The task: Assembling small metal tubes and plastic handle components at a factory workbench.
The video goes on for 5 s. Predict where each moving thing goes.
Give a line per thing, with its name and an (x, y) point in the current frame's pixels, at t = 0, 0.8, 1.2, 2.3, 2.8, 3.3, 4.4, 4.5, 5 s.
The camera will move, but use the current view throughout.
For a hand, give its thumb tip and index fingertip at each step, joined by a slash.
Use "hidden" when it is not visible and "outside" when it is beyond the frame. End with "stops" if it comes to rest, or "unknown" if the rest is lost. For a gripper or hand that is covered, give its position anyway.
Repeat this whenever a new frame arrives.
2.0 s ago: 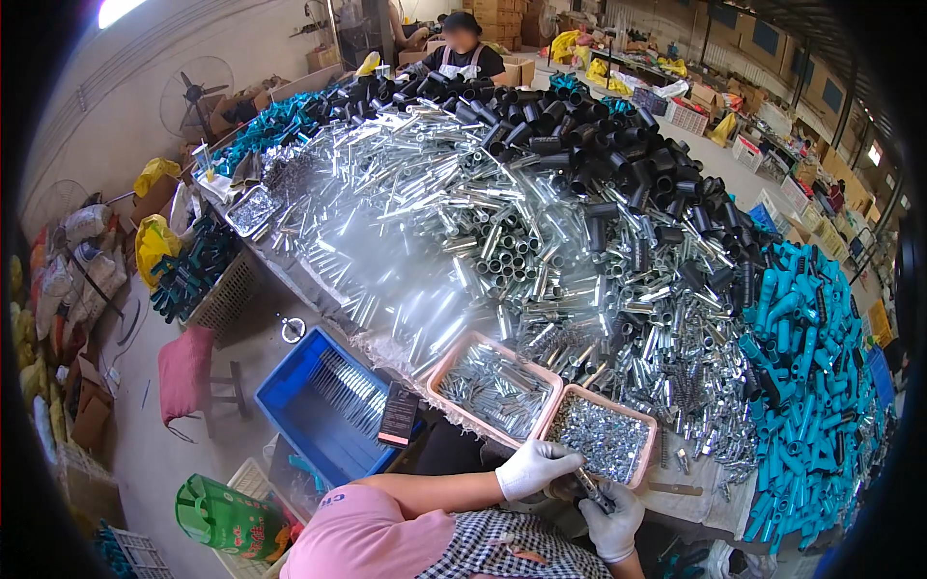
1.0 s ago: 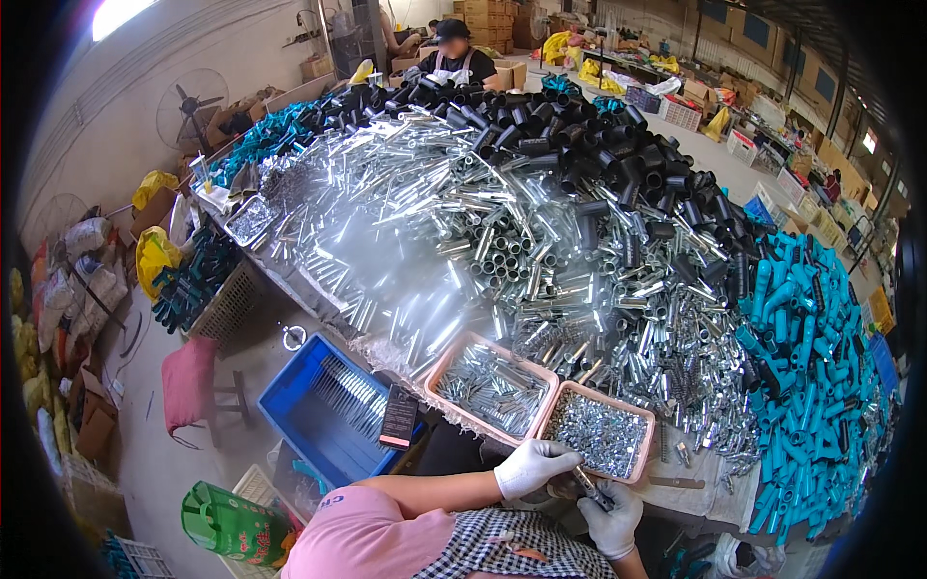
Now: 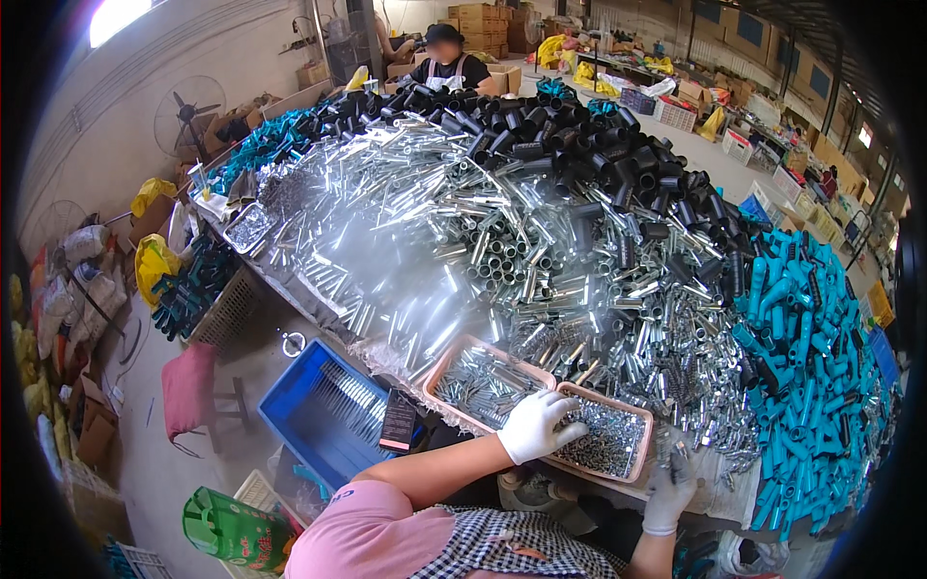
right hand: (659, 464)/(662, 453) (679, 458)/(682, 448) (675, 458)/(681, 449) (675, 461)/(679, 451) (676, 459)/(680, 449) (674, 461)/(678, 451) (670, 457)/(679, 445) (669, 455)/(679, 444) (669, 465)/(681, 449)

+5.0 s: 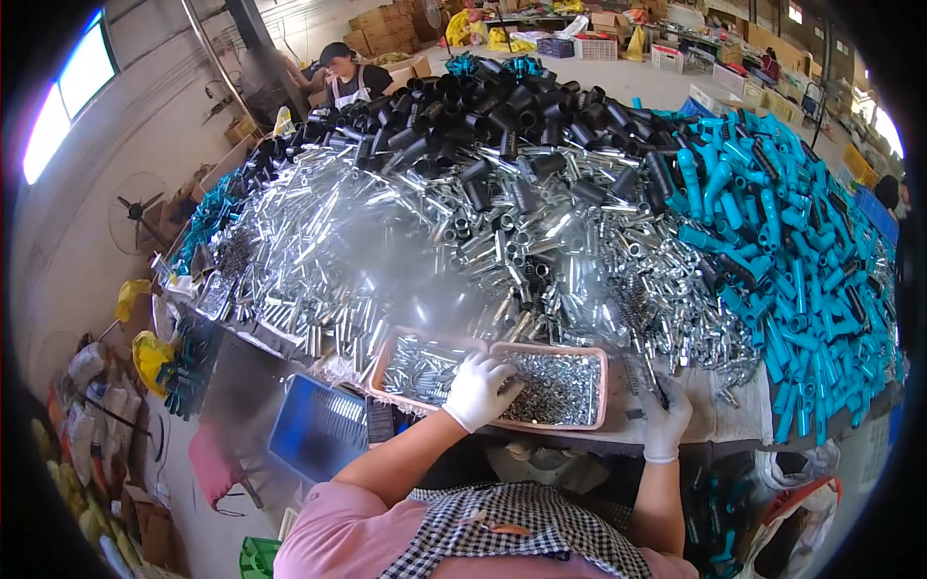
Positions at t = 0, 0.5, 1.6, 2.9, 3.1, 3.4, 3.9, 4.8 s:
shiny metal tube assembly: (656, 386) (667, 370) (656, 379) (685, 378) (629, 418) (573, 452) (563, 494) hidden
teal slotted plastic handle: hidden hidden hidden (479, 315) (475, 355) (502, 413) (523, 491) (543, 468)
left hand: (517, 387)/(510, 375) (575, 333)/(583, 301) (725, 296)/(732, 286) (483, 318)/(487, 314) (470, 356)/(450, 306) (485, 398)/(475, 375) (502, 484)/(513, 474) (471, 357)/(468, 348)
right hand: (644, 392)/(654, 371) (659, 382)/(664, 373) (653, 393)/(654, 380) (675, 388)/(676, 380) (621, 436)/(622, 428) (567, 470)/(576, 452) (540, 513)/(552, 485) (546, 492)/(561, 484)

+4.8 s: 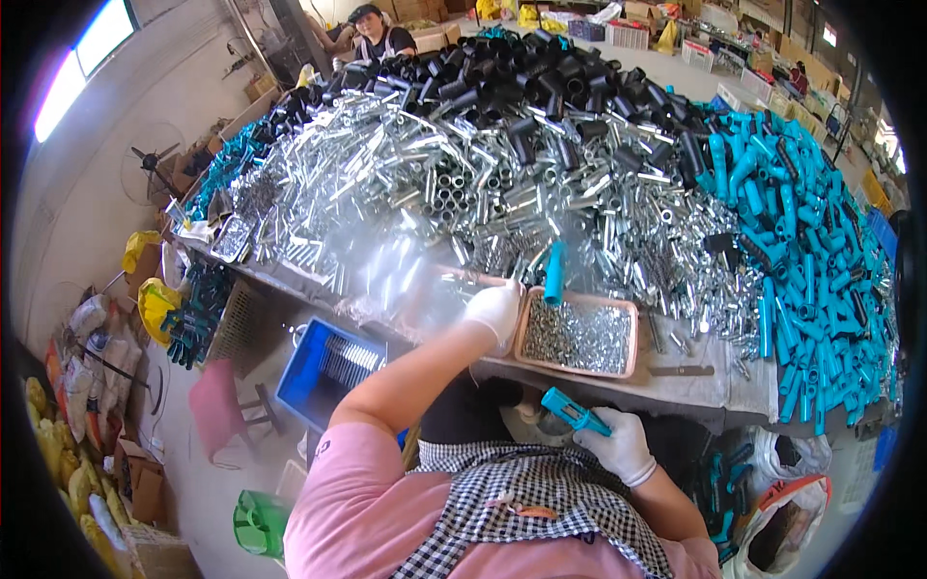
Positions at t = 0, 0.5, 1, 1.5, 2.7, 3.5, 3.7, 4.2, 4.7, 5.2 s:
teal slotted plastic handle: (575, 414) (575, 393) (588, 407) (588, 431) (594, 403) (595, 416) (602, 414) (590, 408) (647, 385) (655, 383)
small thin metal pin: hidden (549, 380) hidden hidden (578, 397) hidden hidden hidden (605, 394) hidden
left hand: (509, 301)/(505, 293) (553, 380)/(549, 365) (562, 420)/(566, 410) (568, 434)/(565, 416) (573, 407)/(569, 394) (578, 416)/(571, 402) (580, 417)/(576, 401) (571, 402)/(564, 392) (610, 398)/(603, 394) (629, 404)/(622, 394)
right hand: (575, 439)/(590, 433) (567, 415)/(584, 401) (571, 418)/(587, 395) (567, 443)/(582, 427) (581, 419)/(594, 397) (578, 425)/(592, 409) (583, 422)/(598, 409) (573, 421)/(585, 398) (665, 397)/(621, 402) (670, 393)/(619, 400)

